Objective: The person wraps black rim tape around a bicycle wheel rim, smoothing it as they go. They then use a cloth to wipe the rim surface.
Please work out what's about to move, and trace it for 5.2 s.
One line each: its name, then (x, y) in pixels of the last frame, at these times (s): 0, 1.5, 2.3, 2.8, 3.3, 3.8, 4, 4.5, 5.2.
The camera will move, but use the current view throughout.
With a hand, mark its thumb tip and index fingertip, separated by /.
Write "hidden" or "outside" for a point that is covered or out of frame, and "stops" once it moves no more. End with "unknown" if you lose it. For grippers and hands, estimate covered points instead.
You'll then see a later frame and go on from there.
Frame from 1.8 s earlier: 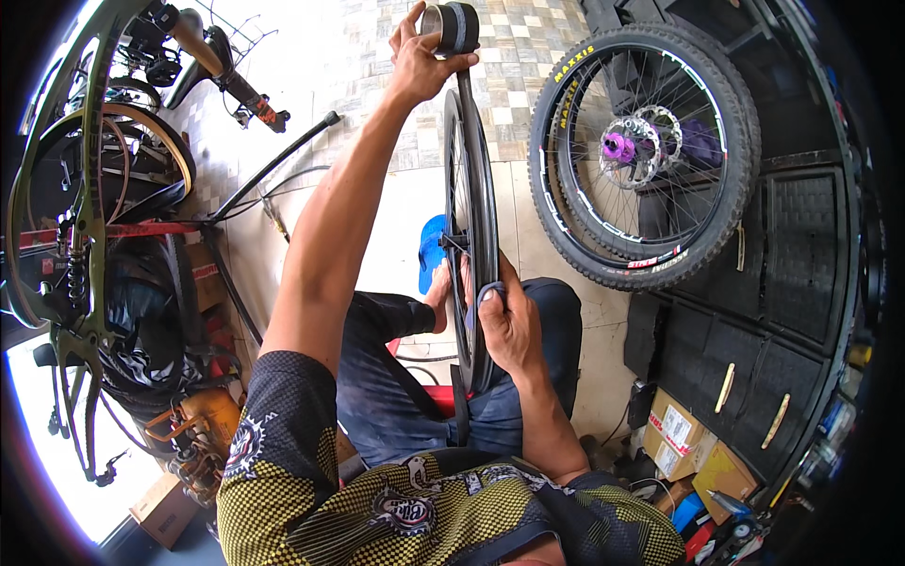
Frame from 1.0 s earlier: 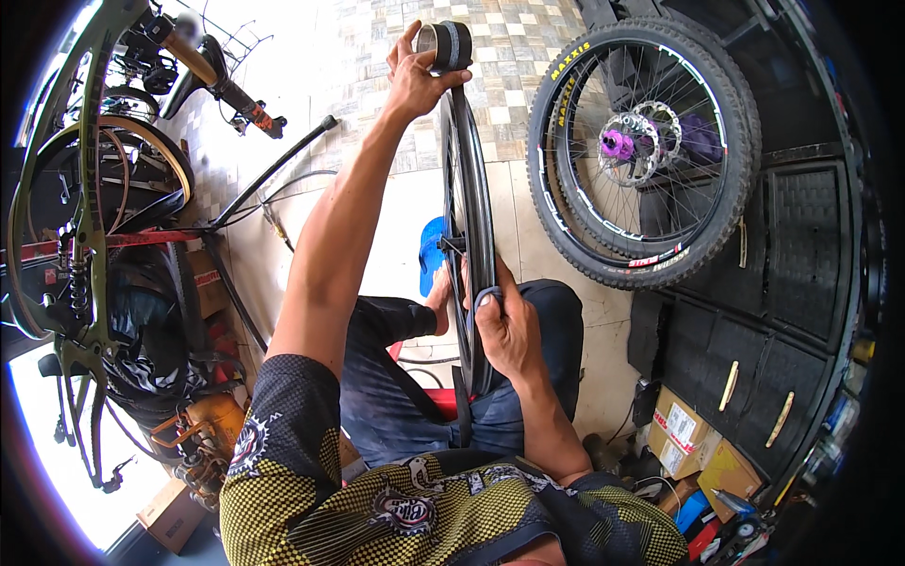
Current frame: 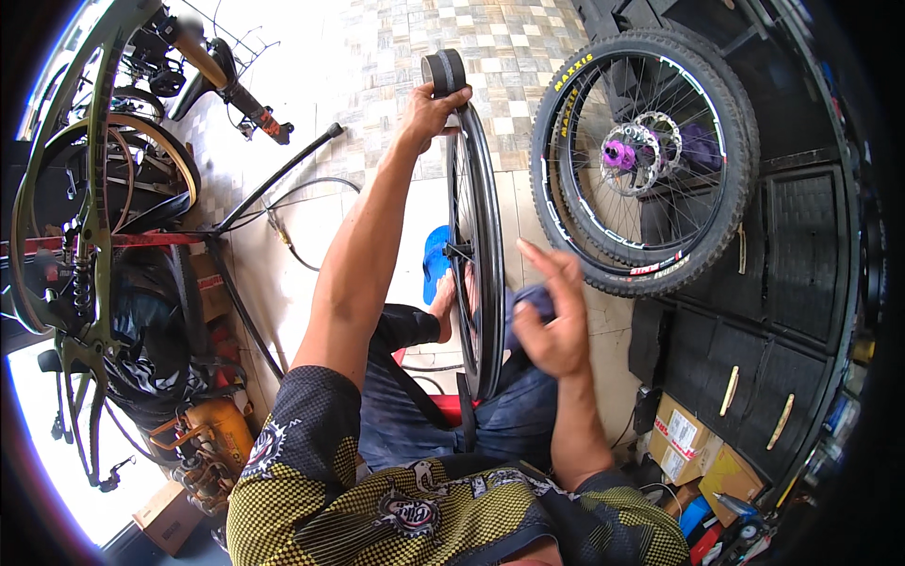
roll of black rim tape: (444, 72) (445, 71) (435, 71) (436, 71) (438, 74) (442, 76) (446, 77) (439, 78) (434, 133)
black bicycle wheel without tire: (475, 250) (479, 252) (471, 254) (471, 254) (474, 255) (481, 254) (482, 254) (476, 254) (476, 272)
purple-grey cloth: (529, 311) (534, 360) (611, 329) (590, 338) (568, 329) (503, 206) (492, 150) (501, 239) (495, 330)
left hand: (472, 92)/(463, 95) (475, 88)/(467, 91) (463, 88)/(455, 91) (465, 89)/(455, 94) (467, 90)/(462, 97) (476, 89)/(467, 98) (480, 90)/(472, 100) (473, 93)/(466, 102) (480, 172)/(473, 154)
right hand: (522, 310)/(524, 248) (557, 366)/(574, 363) (634, 281)/(622, 288) (590, 318)/(579, 308) (497, 342)/(503, 337) (490, 172)/(501, 171) (480, 122)/(489, 121) (492, 252)/(503, 251) (491, 327)/(513, 290)

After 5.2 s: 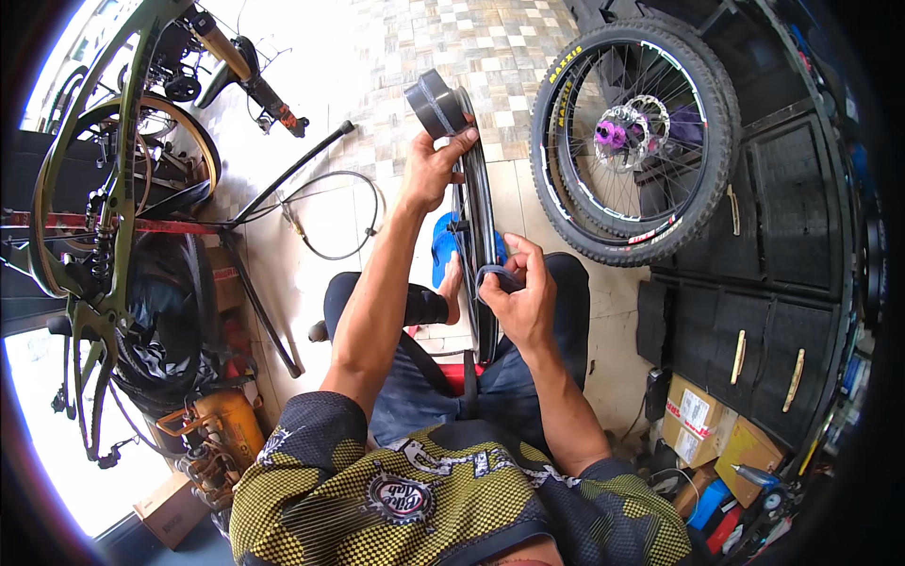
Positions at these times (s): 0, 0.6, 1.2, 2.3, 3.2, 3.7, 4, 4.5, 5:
roll of black rim tape: (436, 105) (451, 117) (441, 113) (429, 116) stops
black bicycle wheel without tire: (477, 226) (478, 248) (476, 238) stops
purple-grey cloth: (496, 277) (502, 223) (565, 254) (551, 308) (566, 308) (556, 307) (558, 291) (552, 290) (550, 268)
left hand: (476, 135)/(470, 123) (488, 151)/(483, 137) (477, 147)/(472, 132) (465, 147)/(461, 133) stops
right hand: (492, 275)/(511, 237) (493, 218)/(519, 182) (632, 236)/(625, 227) (580, 265)/(551, 263) (601, 261)/(579, 276) (577, 253)/(564, 257) (589, 241)/(576, 252) (567, 226)/(563, 228) (569, 207)/(574, 171)

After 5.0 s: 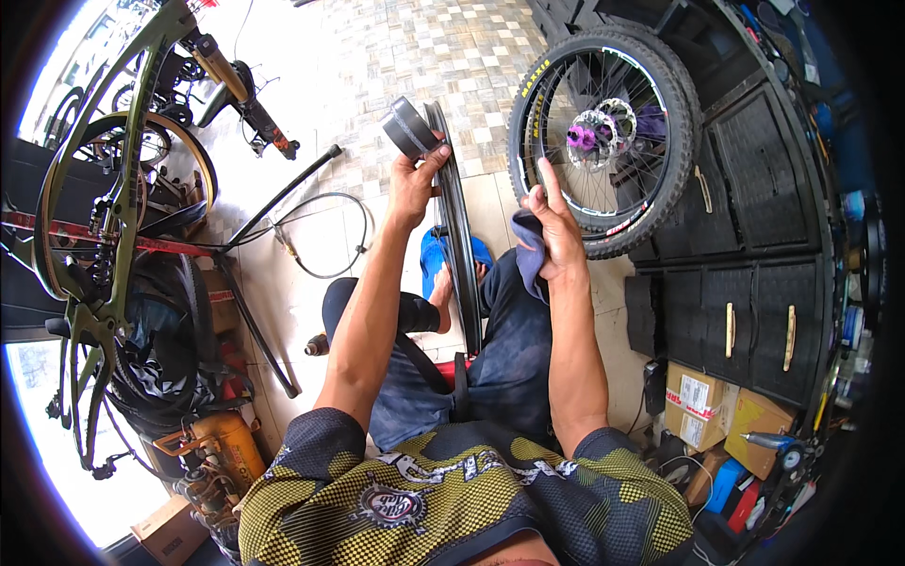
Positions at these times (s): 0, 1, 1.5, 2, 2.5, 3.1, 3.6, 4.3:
roll of black rim tape: (410, 129) (415, 127) (415, 109) (434, 78) (432, 50) (432, 71) (433, 80) (433, 86)
black bicycle wheel without tire: (455, 231) (457, 229) (450, 225) (453, 224) (455, 216) stops
purple-grey cloth: (529, 250) (550, 274) (542, 273) (544, 273) (546, 269) stops
left hand: (446, 150)/(442, 139) (451, 150)/(446, 142) (453, 123)/(450, 115) (463, 90)/(456, 82) (460, 83)/(455, 69) (457, 102)/(450, 86) (455, 107)/(450, 94) (456, 114)/(450, 100)
right hand: (539, 190)/(543, 163) (469, 234)/(470, 222) (463, 237)/(465, 203) (465, 239)/(457, 217) (472, 242)/(465, 223) (469, 238)/(469, 211) stops

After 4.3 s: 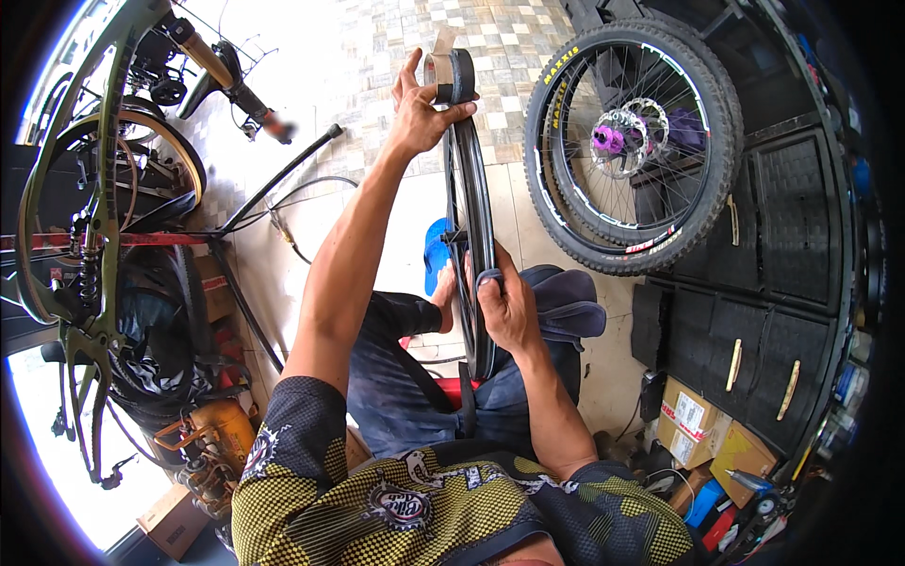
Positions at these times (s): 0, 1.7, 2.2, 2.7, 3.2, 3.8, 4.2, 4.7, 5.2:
roll of black rim tape: (450, 76) (438, 87) (441, 79) (445, 77) (445, 94) (432, 187) (440, 205) (436, 109) (447, 47)
black bicycle wheel without tire: (471, 236) (470, 259) (471, 247) (472, 246) (472, 249) (465, 273) (466, 271) (464, 247) (466, 243)
purple-grey cloth: (567, 306) (492, 248) (487, 198) (506, 324) (497, 278) (481, 274) (479, 280) (481, 284) (486, 286)
left hand: (475, 112)/(468, 94) (470, 115)/(462, 112) (471, 109)/(464, 104) (476, 108)/(468, 106) (477, 130)/(465, 124) (471, 230)/(464, 211) (487, 252)/(475, 198) (452, 94)/(462, 88) (463, 34)/(469, 41)
right hand: (484, 274)/(483, 240) (475, 249)/(487, 244) (468, 202)/(483, 194) (480, 352)/(490, 349) (486, 273)/(496, 267) (474, 274)/(486, 228) (476, 277)/(486, 228) (479, 283)/(486, 232) (483, 285)/(493, 236)

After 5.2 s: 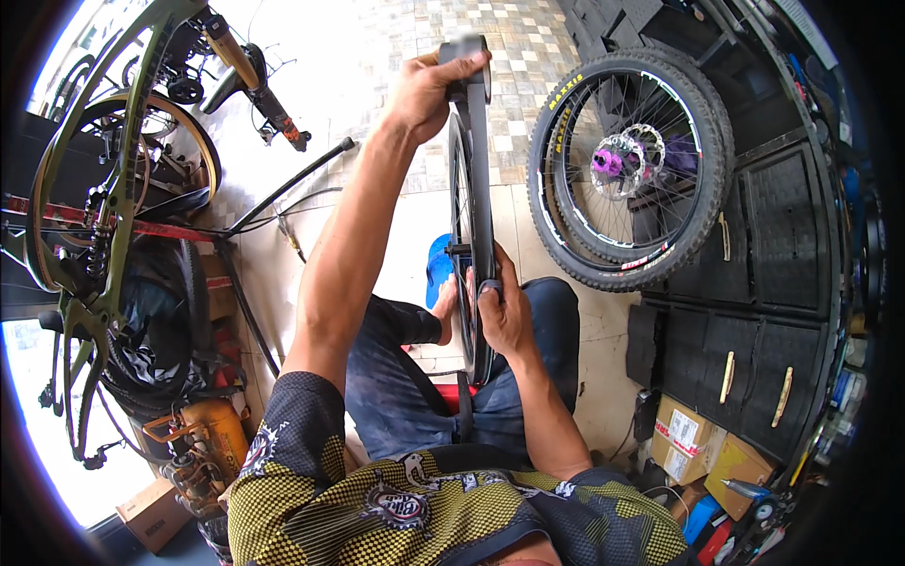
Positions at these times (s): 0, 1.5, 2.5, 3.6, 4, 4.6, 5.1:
roll of black rim tape: (465, 68) (464, 73) (459, 88) (449, 90) (461, 91) (449, 91) (467, 136)
purple-grey cloth: (489, 289) (494, 291) (493, 292) (501, 296) (515, 207) (512, 267) (507, 272)
left hand: (481, 57)/(484, 64) (489, 102)/(469, 90) (481, 113)/(466, 103) (474, 112)/(465, 118) (481, 114)/(473, 115) (477, 111)/(468, 117) (498, 170)/(487, 162)
right hand: (487, 286)/(497, 243) (494, 289)/(501, 243) (491, 289)/(501, 245) (485, 298)/(492, 273) (480, 147)/(486, 144) (486, 289)/(494, 279) (497, 268)/(515, 238)

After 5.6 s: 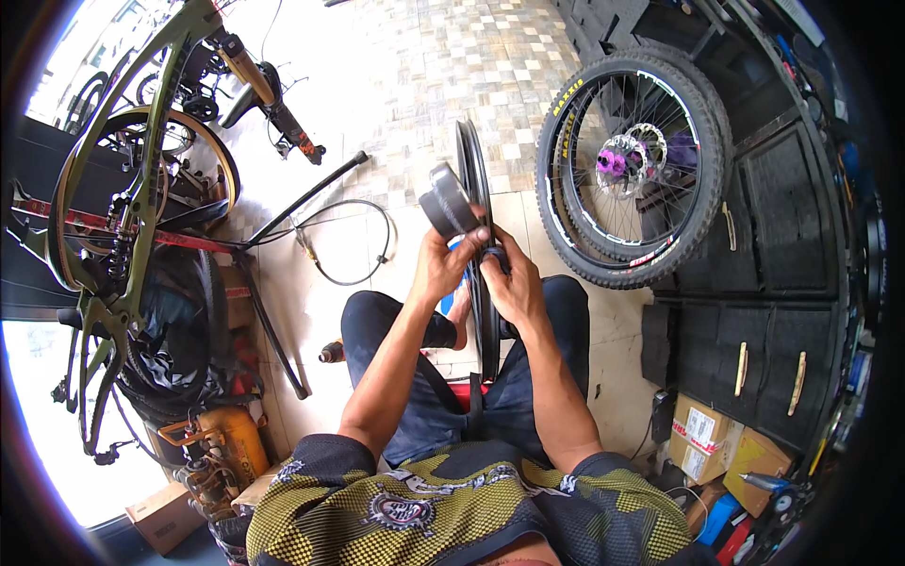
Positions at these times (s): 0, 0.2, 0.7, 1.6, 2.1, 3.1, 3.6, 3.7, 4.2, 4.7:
roll of black rim tape: (451, 202) (442, 221) (449, 134) (457, 59) (461, 26) (460, 71) (460, 85) (461, 87) (462, 94) (453, 97)
black bicycle wheel without tire: (481, 262) (482, 250) (476, 245) (480, 239) (483, 234) stops
left hand: (483, 233)/(480, 215) (467, 247)/(467, 234) (473, 141)/(476, 127) (460, 47)/(470, 48) (481, 53)/(470, 37) (482, 95)/(467, 85) (481, 108)/(467, 97) (482, 110)/(468, 98) (483, 116)/(469, 105) (475, 118)/(461, 108)
right hand: (487, 254)/(492, 224) (491, 258)/(495, 226) (484, 263)/(490, 226) (491, 268)/(501, 227) (496, 263)/(507, 228) (496, 269)/(506, 234) (498, 266)/(507, 231) (498, 266)/(507, 231) (498, 267)/(507, 232) (495, 268)/(506, 239)

